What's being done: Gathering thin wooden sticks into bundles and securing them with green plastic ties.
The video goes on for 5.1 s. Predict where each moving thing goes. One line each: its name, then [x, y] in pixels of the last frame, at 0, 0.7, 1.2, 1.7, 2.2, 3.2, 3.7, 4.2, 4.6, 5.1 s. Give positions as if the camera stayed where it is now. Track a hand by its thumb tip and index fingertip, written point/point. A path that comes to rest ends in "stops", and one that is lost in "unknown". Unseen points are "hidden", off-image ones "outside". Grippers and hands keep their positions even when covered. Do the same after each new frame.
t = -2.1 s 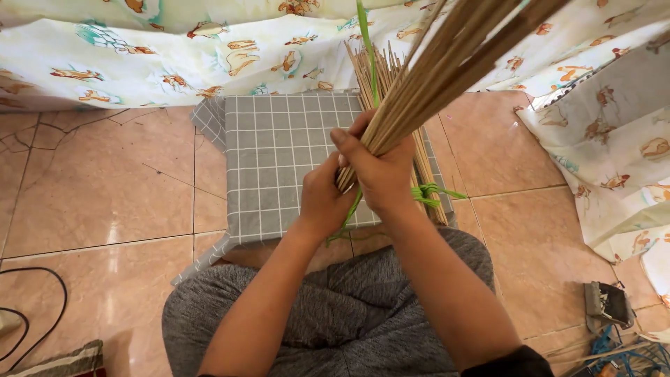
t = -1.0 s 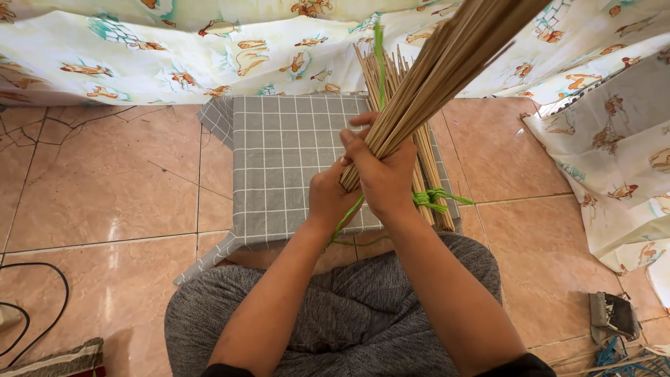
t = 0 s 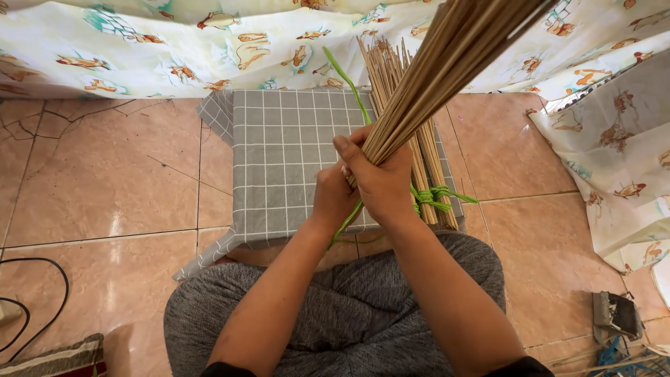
bundle of thin wooden sticks: [424, 84] [412, 83] [424, 93] [403, 76] [404, 70] [289, 84] [281, 87] [287, 93] [227, 190] [192, 276]
green plastic tie: [353, 215] [352, 213] [347, 217] [344, 216] [345, 216] [389, 223] [367, 265] [357, 274] [378, 210] [422, 291]
left hand: [369, 174]/[355, 179] [364, 176]/[351, 190] [359, 175]/[348, 192] [352, 175]/[345, 191] [355, 175]/[346, 188] [342, 148]/[348, 181] [363, 165]/[379, 189] [385, 192]/[383, 192] [388, 245]/[378, 192] [379, 264]/[349, 262]
right hand: [336, 139]/[347, 144] [336, 140]/[347, 146] [336, 144]/[347, 149] [333, 141]/[338, 142] [330, 139]/[335, 141] [372, 216]/[367, 212] [345, 232]/[338, 208] [344, 223]/[349, 222] [370, 241]/[382, 232] [391, 261]/[402, 201]

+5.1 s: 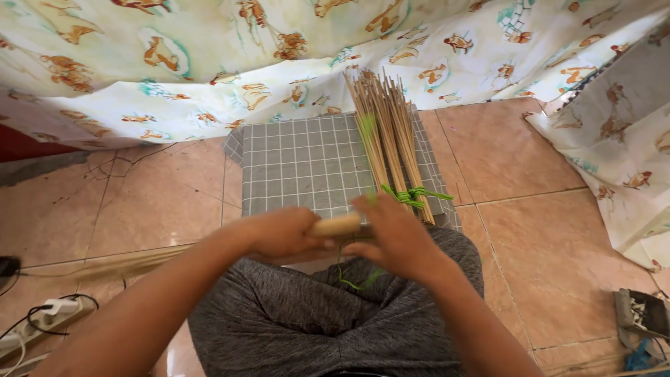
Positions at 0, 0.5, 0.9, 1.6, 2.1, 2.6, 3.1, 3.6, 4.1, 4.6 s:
bundle of thin wooden sticks: [183, 254] [228, 268] [325, 186] [143, 287] [140, 249] [166, 255] [137, 229] [111, 242] [104, 266] [148, 265]
green plastic tie: [372, 274] [341, 224] [343, 239] [330, 215] [329, 216] [330, 236] [294, 203] [297, 189] [324, 234] [341, 244]
left hand: [326, 248]/[309, 251] [328, 198]/[314, 215] [326, 207]/[321, 215] [349, 235]/[358, 205] [317, 213]/[299, 205] [316, 254]/[305, 244] [271, 204]/[270, 203] [274, 185]/[268, 186] [281, 228]/[279, 231] [313, 239]/[301, 239]
right hand: [346, 251]/[352, 201] [344, 237]/[349, 189] [339, 216]/[339, 190] [349, 225]/[342, 234] [366, 233]/[356, 236] [317, 205]/[319, 215] [337, 258]/[332, 258] [332, 280]/[334, 271] [324, 261]/[315, 261] [323, 251]/[314, 234]

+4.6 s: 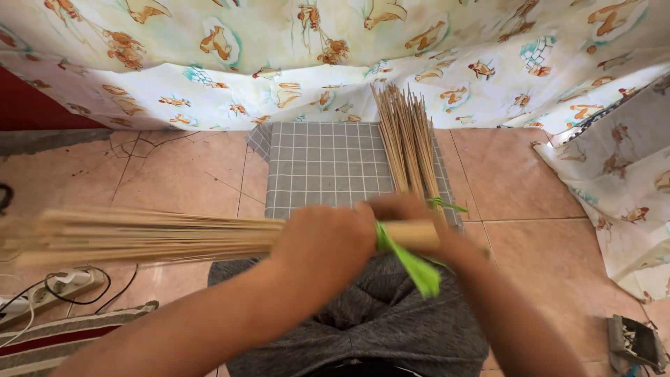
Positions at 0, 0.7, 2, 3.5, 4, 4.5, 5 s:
bundle of thin wooden sticks: [204, 238] [178, 228] [216, 248] [320, 295] [321, 283] [340, 271] [352, 259]
green plastic tie: [383, 238] [354, 222] [393, 265] [355, 202] [347, 198] [365, 198] [376, 200]
left hand: [356, 230]/[344, 230] [328, 222]/[322, 225] [363, 266]/[357, 264] [347, 197]/[352, 188] [342, 187]/[342, 183] [367, 196]/[360, 181] [384, 197]/[379, 190]
right hand: [367, 242]/[357, 226] [372, 316]/[365, 301] [408, 210]/[394, 203] [375, 195]/[370, 206] [361, 194]/[365, 183] [369, 197]/[369, 194] [380, 198]/[380, 200]

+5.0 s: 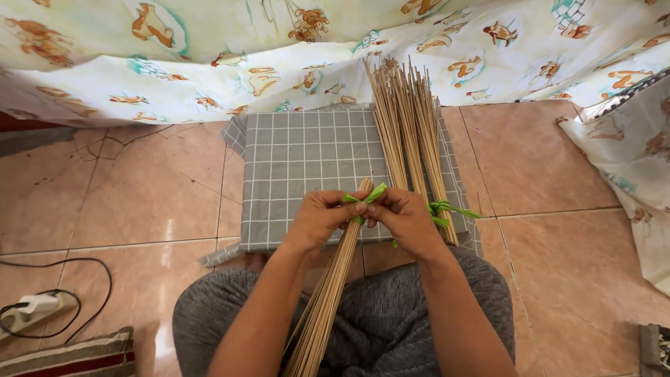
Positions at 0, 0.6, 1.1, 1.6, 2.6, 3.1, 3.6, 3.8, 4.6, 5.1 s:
bundle of thin wooden sticks: [330, 288] [315, 295] [313, 288] [300, 292] [300, 290] [474, 178] [448, 128] [418, 137] [429, 141] [435, 155]
green plastic tie: [360, 209] [355, 213] [352, 208] [344, 211] [350, 204] [426, 237] [496, 268] hidden hidden hidden
green plastic tie: hidden hidden hidden hidden [403, 224] [403, 224] [403, 224] [403, 224] [403, 224] [394, 241]
left hand: [369, 208]/[364, 195] [354, 204]/[355, 203] [348, 192]/[357, 197] [345, 196]/[348, 198] [330, 187]/[338, 188] [200, 160]/[207, 154] [241, 167]/[244, 165] [248, 172]/[248, 172] [260, 203]/[284, 194] [277, 202]/[287, 193]
right hand: [365, 207]/[365, 210] [366, 185]/[372, 175] [351, 221]/[377, 184] [347, 201]/[346, 198] [329, 236]/[324, 237] [560, 257]/[590, 254] [461, 208]/[481, 182] [424, 182]/[442, 155] [405, 197]/[419, 186] [395, 208]/[402, 174]

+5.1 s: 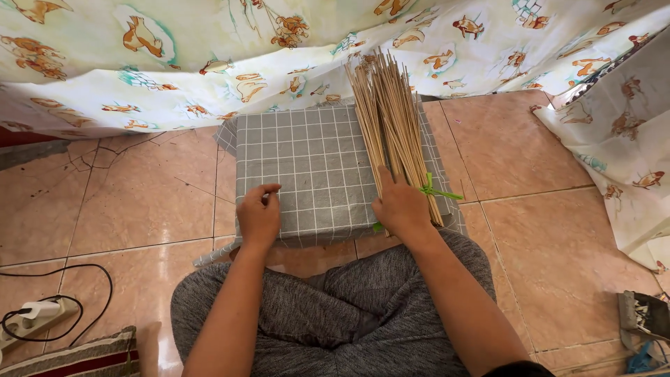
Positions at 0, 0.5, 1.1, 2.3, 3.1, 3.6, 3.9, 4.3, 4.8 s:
bundle of thin wooden sticks: [373, 147] [356, 171] [302, 174] [265, 171] [314, 162] [349, 170] [345, 155] [343, 137] [280, 144]
green plastic tie: [379, 225] [361, 271] hidden [183, 242] [240, 257] [286, 269] [312, 268] [325, 248] [318, 238]
left hand: [270, 197]/[280, 189] [358, 212]/[354, 208] [247, 228]/[246, 202] [233, 206]/[228, 192] [278, 199]/[273, 180] [329, 220]/[327, 210] [347, 220]/[342, 215] [355, 187]/[359, 185] [312, 182]/[318, 173]
right hand: [381, 198]/[384, 166] [361, 245]/[363, 210] [406, 207]/[400, 183] [413, 209]/[405, 185] [410, 206]/[402, 185] [399, 205]/[402, 183] [393, 199]/[400, 180] [387, 201]/[391, 189] [339, 221]/[335, 192]

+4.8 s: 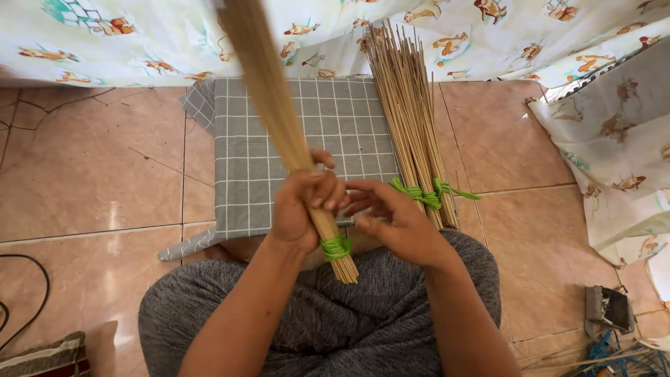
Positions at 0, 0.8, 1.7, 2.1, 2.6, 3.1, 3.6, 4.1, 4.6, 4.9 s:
bundle of thin wooden sticks: [281, 120] [252, 123] [265, 125] [246, 118] [207, 121] [233, 116] [242, 119] [209, 132] [305, 144] [287, 139]
green plastic tie: [335, 248] [331, 221] [336, 222] [333, 224] [322, 207] [341, 223] [349, 221] [388, 148] [374, 134] [374, 134]
left hand: [319, 172]/[326, 161] [309, 154]/[301, 142] [303, 148]/[313, 141] [294, 145]/[304, 148] [267, 138]/[285, 147] [279, 144]/[302, 165] [301, 148]/[313, 173] [271, 162]/[274, 182] [322, 175]/[325, 189] [293, 169]/[291, 172]
right hand: [349, 220]/[342, 183] [351, 227]/[348, 220] [365, 201]/[364, 200] [444, 178]/[394, 159] [346, 230]/[351, 242] [396, 171]/[342, 179] [319, 228]/[319, 193] [407, 132]/[401, 118] [340, 191]/[331, 174] [362, 174]/[358, 155]

